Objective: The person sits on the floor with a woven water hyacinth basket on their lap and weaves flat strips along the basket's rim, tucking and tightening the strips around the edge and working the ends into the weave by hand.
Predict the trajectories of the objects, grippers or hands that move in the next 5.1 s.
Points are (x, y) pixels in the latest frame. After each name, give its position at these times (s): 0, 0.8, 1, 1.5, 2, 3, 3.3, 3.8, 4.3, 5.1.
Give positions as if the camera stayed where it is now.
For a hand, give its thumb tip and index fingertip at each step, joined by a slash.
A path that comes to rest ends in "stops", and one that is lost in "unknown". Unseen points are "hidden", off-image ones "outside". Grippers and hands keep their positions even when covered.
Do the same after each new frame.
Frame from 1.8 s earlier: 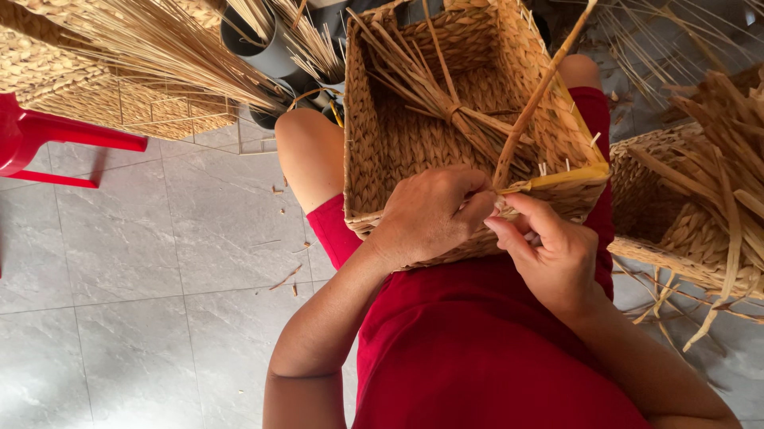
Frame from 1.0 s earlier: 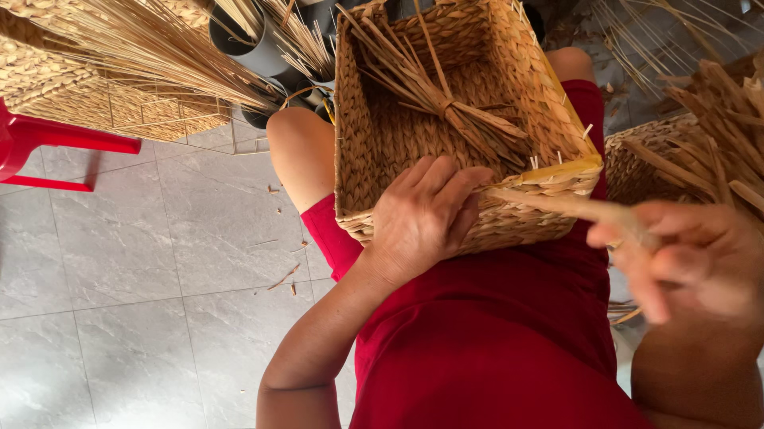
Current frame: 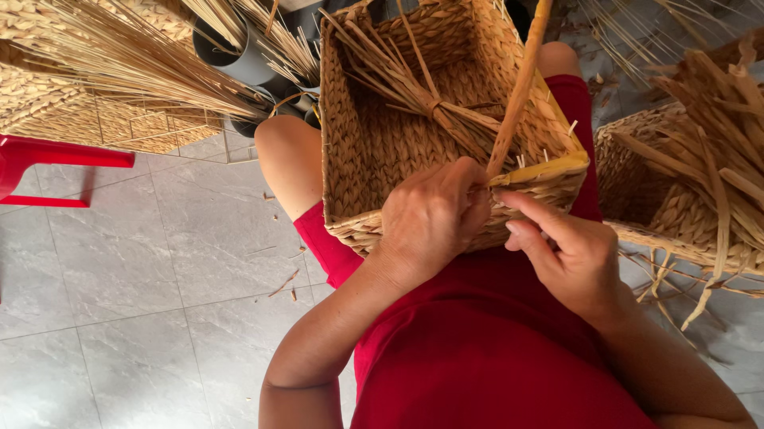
flat water hyacinth strip: (521, 93) (491, 224) (505, 232) (603, 129) (479, 89) (485, 204) (481, 201) (496, 216) (563, 237) (556, 99)
left hand: (481, 191)/(479, 175) (475, 202)/(486, 179) (462, 205)/(483, 174) (462, 207)/(489, 179) (482, 192)/(486, 178) (465, 197)/(494, 160) (374, 167)/(382, 153) (359, 183)/(361, 184) (407, 203)/(402, 185) (501, 196)/(493, 181)
right hand: (513, 224)/(509, 195) (512, 248)/(514, 242) (530, 252)/(514, 240) (637, 141)/(553, 121) (619, 153)/(569, 145) (484, 219)/(496, 212) (503, 228)/(513, 218) (528, 226)/(544, 220) (569, 259)/(549, 199) (574, 38)/(556, 59)

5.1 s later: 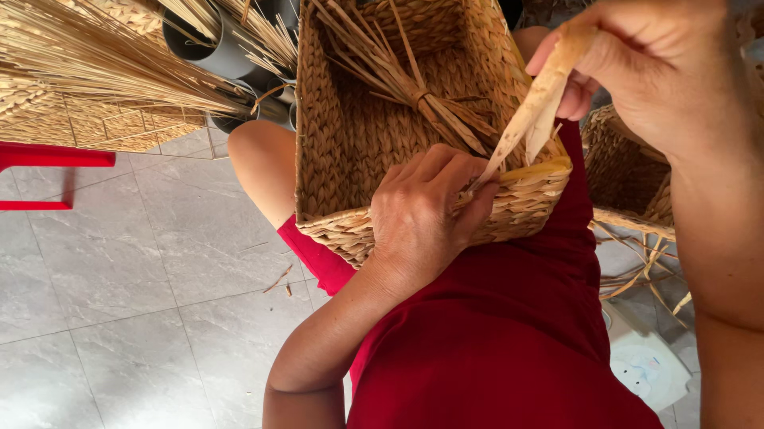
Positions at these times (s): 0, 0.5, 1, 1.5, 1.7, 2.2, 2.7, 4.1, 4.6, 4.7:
flat water hyacinth strip: (543, 89) (528, 90) (510, 98) (505, 100) (505, 103) (496, 106) (484, 120) (510, 303) (622, 286) (619, 287)
left hand: (489, 190)/(480, 176) (488, 186)/(476, 174) (483, 191)/(470, 176) (482, 193)/(469, 180) (481, 191)/(468, 178) (481, 192)/(462, 172) (471, 200)/(467, 175) (476, 177)/(461, 173) (474, 196)/(476, 177) (475, 191)/(477, 177)
right hand: (560, 24)/(542, 46) (524, 67)/(511, 80) (505, 63)/(495, 75) (501, 72)/(491, 81) (500, 73)/(488, 83) (491, 79)/(482, 92) (462, 118)/(455, 123) (520, 270)/(506, 250) (550, 262)/(555, 243) (555, 267)/(559, 247)

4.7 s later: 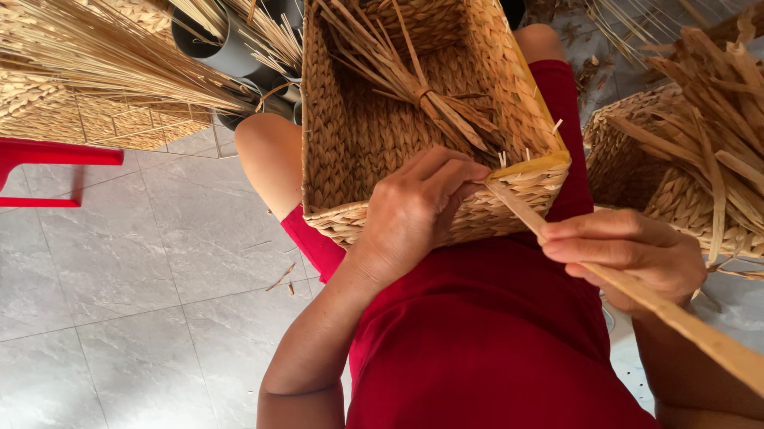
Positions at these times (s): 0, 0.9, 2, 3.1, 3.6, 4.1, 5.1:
flat water hyacinth strip: (621, 282) (503, 70) (478, 115) (583, 266) (610, 227) (643, 264) (514, 101)
left hand: (476, 186)/(479, 172) (484, 172)/(480, 168) (479, 192)/(460, 167) (481, 174)/(467, 170) (484, 175)/(479, 164) (508, 186)/(510, 163) (502, 180)/(489, 167)
right hand: (557, 263)/(560, 243) outside/(494, 7) (460, 89)/(458, 91) (629, 319)/(630, 265) (666, 258)/(606, 244) (565, 246)/(567, 229) (519, 71)/(500, 70)

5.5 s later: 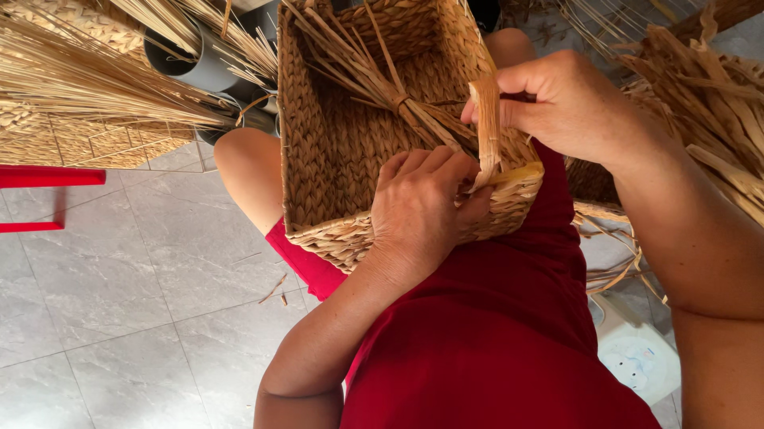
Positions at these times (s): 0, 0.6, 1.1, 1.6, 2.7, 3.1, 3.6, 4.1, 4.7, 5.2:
flat water hyacinth strip: (487, 123) (487, 127) (491, 152) (482, 121) (619, 238) (608, 296) (470, 84) (504, 99) (500, 125) (492, 135)
left hand: (484, 192)/(470, 178) (482, 195)/(466, 178) (472, 201)/(466, 179) (463, 176)/(467, 170) (474, 171)/(459, 171) (476, 192)/(482, 174) (490, 173)/(472, 172) (484, 169)/(477, 168) (498, 195)/(477, 176) (495, 193)/(472, 170)
right hand: (479, 110)/(469, 106) (478, 117)/(466, 114) (483, 146)/(466, 134) (519, 172)/(550, 141) (578, 232)/(573, 221) (547, 272)/(547, 248) (482, 25)/(479, 16) (516, 55)/(498, 51) (508, 91)/(487, 91) (496, 110)/(476, 108)

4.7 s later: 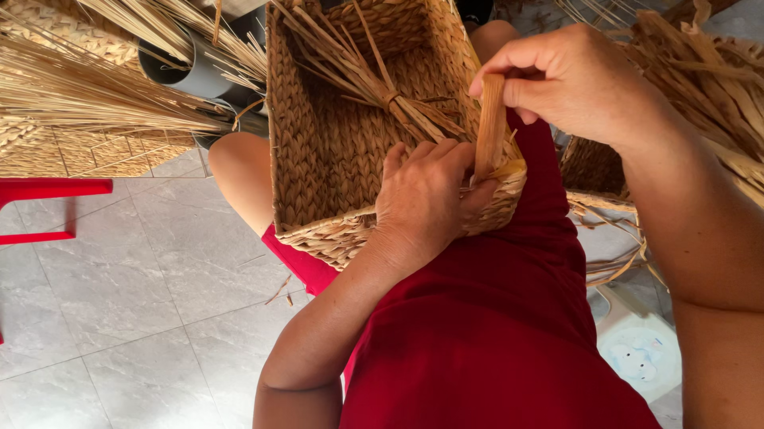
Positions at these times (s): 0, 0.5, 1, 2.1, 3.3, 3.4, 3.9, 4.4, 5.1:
flat water hyacinth strip: (489, 119) (483, 129) (477, 128) (545, 224) (511, 65) (483, 60) (505, 113) (504, 138) (489, 136)
left hand: (490, 189)/(469, 171) (487, 187)/(463, 165) (472, 180)/(466, 170) (477, 157)/(465, 166) (502, 176)/(485, 165) (500, 168)/(486, 162) (500, 179)/(488, 165) (493, 193)/(485, 165) (489, 178)/(482, 158)
right hand: (496, 85)/(475, 85) (486, 103)/(466, 103) (478, 131)/(462, 103) (574, 253)/(571, 225) (509, 79)/(518, 68) (492, 34)/outside (510, 66)/(489, 68) (510, 113)/(482, 106) (488, 132)/(468, 128)

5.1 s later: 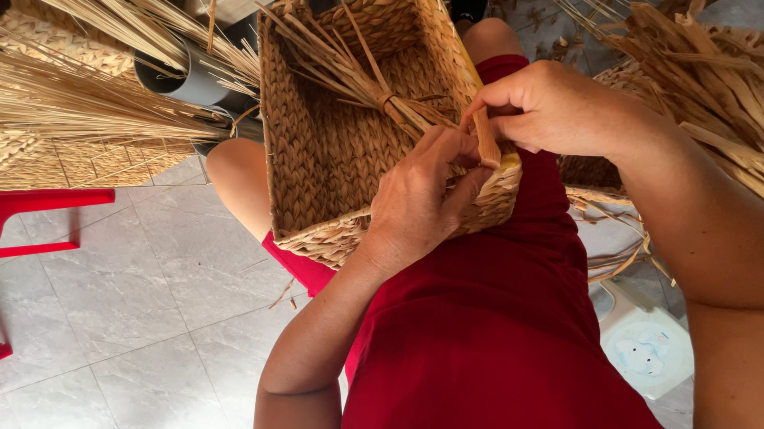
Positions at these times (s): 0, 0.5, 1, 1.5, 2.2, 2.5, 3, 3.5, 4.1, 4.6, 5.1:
flat water hyacinth strip: (486, 135) (489, 136) (498, 145) (485, 137) (487, 143) (485, 144) (484, 146) (532, 194) (573, 156) (533, 97) (516, 134)
left hand: (487, 176)/(479, 157) (489, 180)/(472, 160) (485, 188)/(470, 164) (487, 174)/(479, 165) (485, 163)/(475, 169) (486, 162)/(474, 167) (482, 165)/(471, 161) (489, 162)/(471, 165) (492, 183)/(489, 167) (501, 167)/(489, 156) (494, 188)/(485, 169)
right hand: (485, 130)/(465, 127) (503, 142)/(465, 122) (514, 147)/(470, 140) (508, 150)/(470, 108) (496, 176)/(508, 174) (503, 177)/(513, 174) (496, 178)/(509, 179) (527, 205)/(527, 180) (621, 128)/(602, 139) (548, 72)/(532, 62) (529, 93)/(514, 93)

